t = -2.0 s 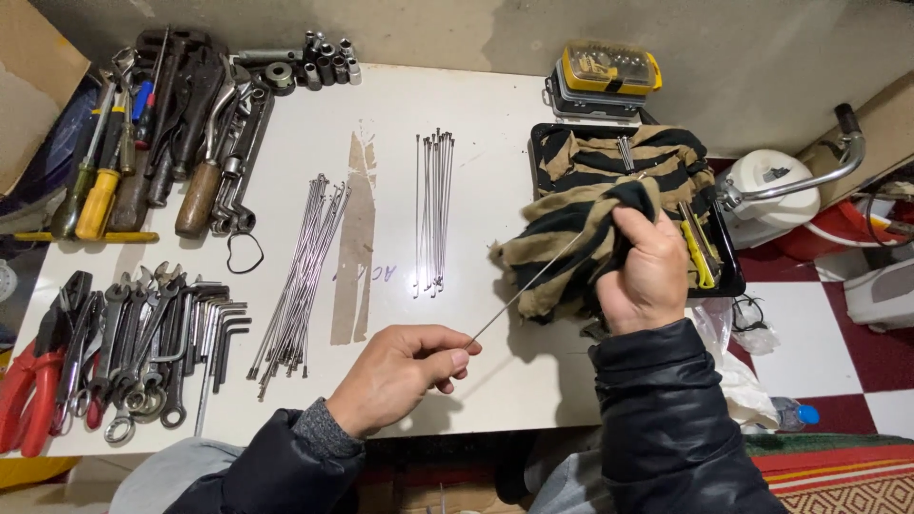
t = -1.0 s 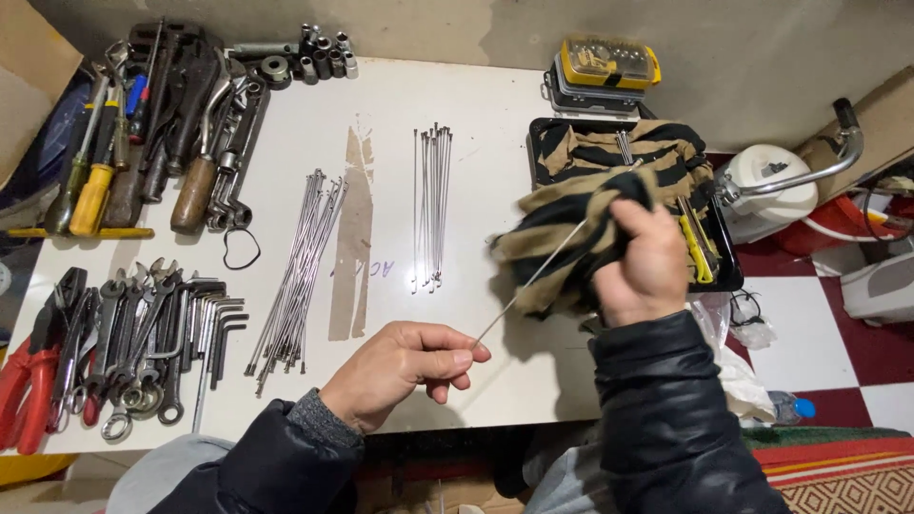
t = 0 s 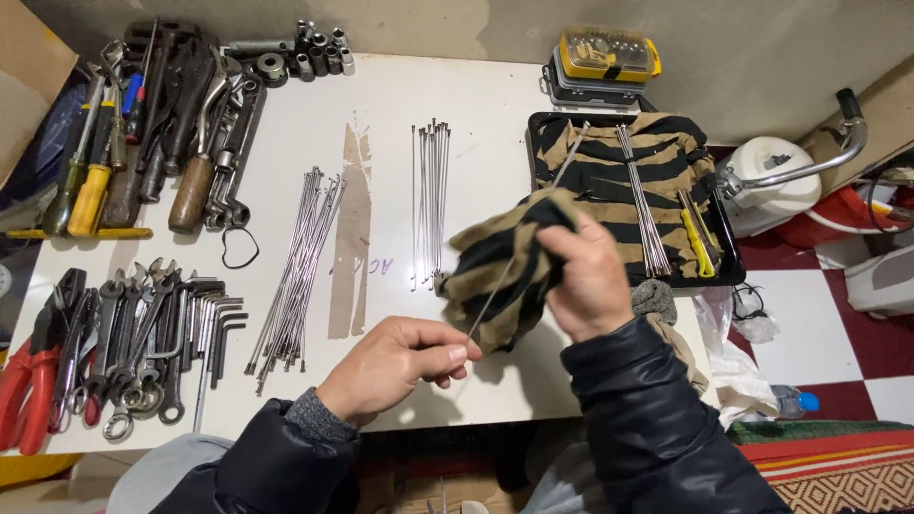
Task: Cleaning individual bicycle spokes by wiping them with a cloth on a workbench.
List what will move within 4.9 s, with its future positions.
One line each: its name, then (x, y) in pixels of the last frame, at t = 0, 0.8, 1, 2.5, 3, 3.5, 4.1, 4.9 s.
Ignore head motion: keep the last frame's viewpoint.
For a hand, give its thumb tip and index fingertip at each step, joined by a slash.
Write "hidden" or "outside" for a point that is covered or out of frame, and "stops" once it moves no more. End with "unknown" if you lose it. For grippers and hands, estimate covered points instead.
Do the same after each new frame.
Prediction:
thin silver bicycle spoke: (516, 256) (518, 251) (504, 232) (524, 261) (484, 222) (519, 271) (541, 280) (537, 285)
tan and black striped rag: (508, 266) (525, 261) (490, 283) (552, 248) (473, 296) (537, 254) (559, 244) (558, 243)
left hand: (469, 356)/(481, 356) (457, 333)/(466, 327) (454, 321)/(470, 318) (465, 345)/(468, 334) (451, 314)/(466, 315) (468, 359)/(470, 353) (485, 380)/(464, 381) (483, 375)/(490, 362)
right hand: (537, 232)/(533, 209) (541, 225)/(549, 210) (492, 255)/(493, 238) (568, 208)/(579, 196) (461, 280)/(459, 256) (555, 216)/(560, 199) (606, 207)/(596, 181) (607, 208)/(599, 182)

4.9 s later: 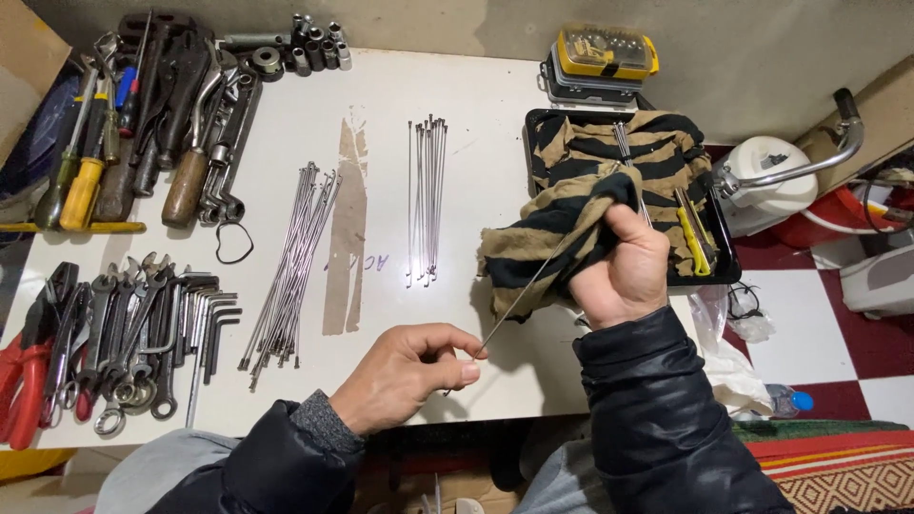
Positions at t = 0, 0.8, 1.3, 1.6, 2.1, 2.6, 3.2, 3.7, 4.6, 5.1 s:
thin silver bicycle spoke: (533, 281) (505, 257) (506, 251) (480, 220) (514, 272) (481, 259) (470, 260) (442, 255) (495, 305) (478, 281)
tan and black striped rag: (554, 240) (494, 270) (519, 265) (463, 306) (533, 269) (471, 343) (480, 340) (434, 386) (505, 293) (451, 349)
left hand: (478, 371)/(485, 358) (474, 351)/(481, 339) (469, 346)/(468, 335) (456, 322)/(454, 320) (470, 363)/(475, 355) (455, 354)/(460, 349) (431, 363)/(443, 346) (419, 348)/(428, 333) (445, 386)/(455, 383) (432, 368)/(436, 361)
right hand: (603, 205)/(596, 178) (512, 236)/(513, 213) (527, 237)/(526, 217) (471, 282)/(468, 258) (531, 241)/(535, 225) (463, 312)/(461, 303) (504, 295)/(487, 276) (440, 420)/(411, 374) (514, 271)/(514, 243) (458, 330)/(453, 306)

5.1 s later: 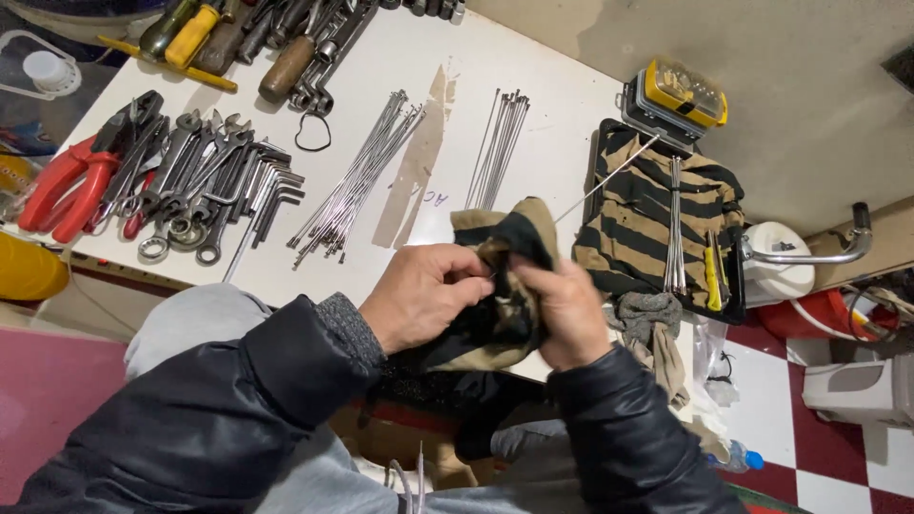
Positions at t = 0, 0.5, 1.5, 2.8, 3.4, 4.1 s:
thin silver bicycle spoke: (560, 218) (558, 244) (528, 247) (525, 268) (531, 223) (537, 255)
tan and black striped rag: (494, 286) (556, 254) (529, 279) (567, 288) (591, 279) (544, 277)
left hand: (490, 283)/(493, 280) (487, 298)/(501, 303) (482, 272)/(496, 270) (468, 251)/(455, 264) (493, 231)/(466, 252) (520, 265)/(491, 280)
right hand: (509, 269)/(507, 248) (561, 243)/(561, 226) (520, 280)/(525, 263) (606, 300)/(594, 279) (617, 246)/(597, 224) (548, 250)/(546, 245)

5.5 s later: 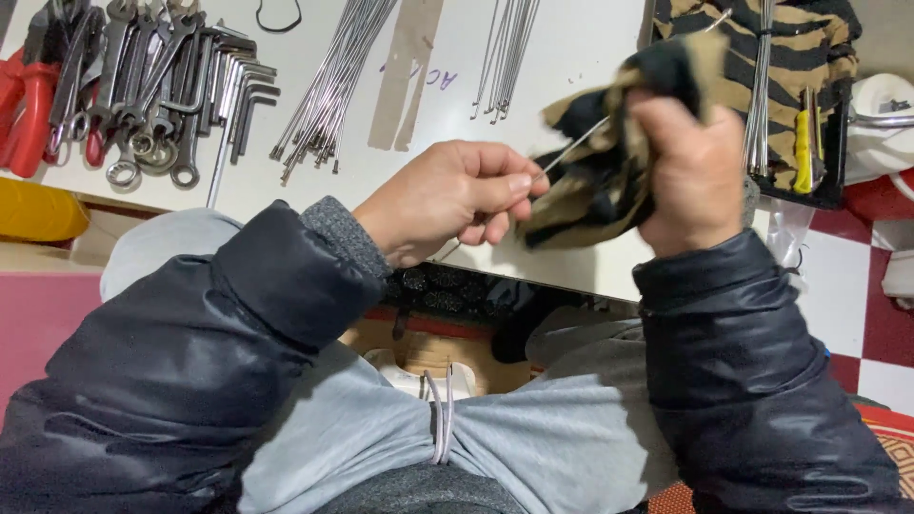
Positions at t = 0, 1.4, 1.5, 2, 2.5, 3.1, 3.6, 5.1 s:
thin silver bicycle spoke: (583, 138) (572, 173) (574, 189) (583, 186) (590, 196) (575, 181) (581, 194) (589, 177)
tan and black striped rag: (617, 146) (601, 152) (626, 129) (643, 134) (647, 128) (602, 144) (647, 129) hidden
left hand: (528, 186)/(542, 194) (531, 244)/(525, 246) (529, 261)/(539, 266) (543, 267)/(522, 262) (553, 263)/(548, 269) (551, 234)/(565, 229) (549, 257)/(546, 249) (549, 241)/(558, 248)
right hand: (630, 98)/(625, 95) (623, 109)/(613, 120) (662, 87)/(645, 88) (680, 81)/(670, 61) (695, 76)/(685, 65) (626, 101)/(618, 90) (688, 79)/(674, 66) unknown

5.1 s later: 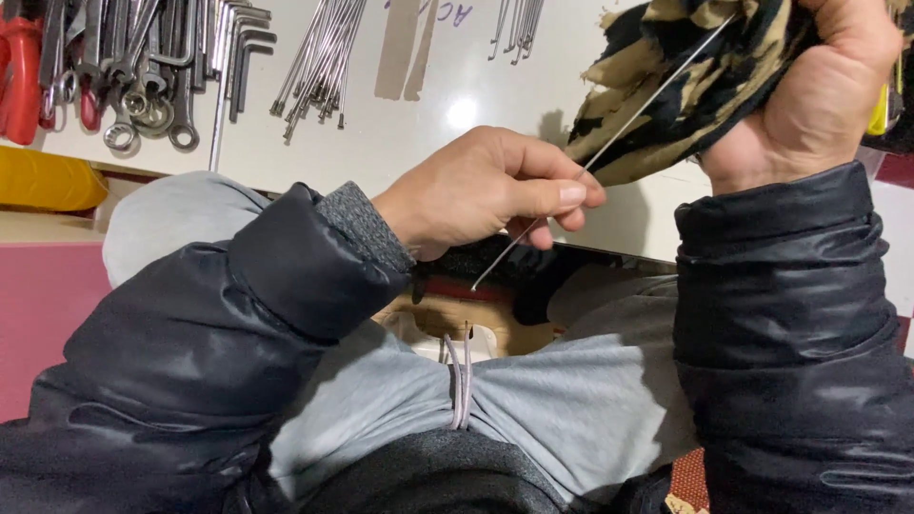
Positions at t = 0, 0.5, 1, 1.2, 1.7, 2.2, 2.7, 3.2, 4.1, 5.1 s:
thin silver bicycle spoke: (631, 120) (627, 114) (620, 125) (616, 125) (628, 115) (609, 112) (631, 105) (634, 98) (676, 85) (682, 93)
tan and black striped rag: hidden hidden (658, 101) (657, 94) (689, 73) (642, 89) (701, 76) (676, 79) (705, 79) (741, 59)
left hand: (581, 197)/(592, 206) (580, 193)/(560, 186) (582, 199)/(558, 198) (586, 192)/(564, 189) (583, 194)/(559, 192) (574, 171)/(590, 179) (566, 199)/(581, 187) (574, 181)/(584, 188) (581, 197)/(592, 195) (575, 211)/(585, 206)

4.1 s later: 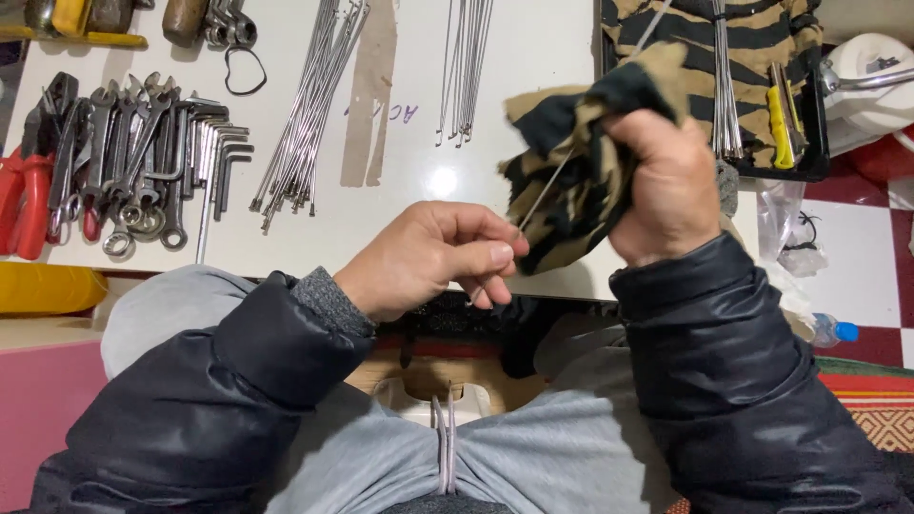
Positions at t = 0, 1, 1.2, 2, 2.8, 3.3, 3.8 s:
thin silver bicycle spoke: (568, 158) (575, 163) (577, 165) (562, 159) (598, 183) (614, 188) (607, 205)
tan and black striped rag: (586, 153) (609, 136) (623, 132) (607, 136) (664, 123) (683, 136) (653, 120)
left hand: (510, 255)/(522, 252) (507, 267)/(518, 262) (507, 262)/(515, 252) (504, 254)/(501, 256) (519, 291)/(536, 297) (533, 303)/(507, 303) (535, 315)/(525, 322)
right hand: (607, 117)/(604, 114) (621, 91)/(628, 66) (636, 85)/(641, 59) (612, 99)/(605, 82) (695, 67)/(688, 29) (730, 70)/(733, 31) (745, 40)/outside

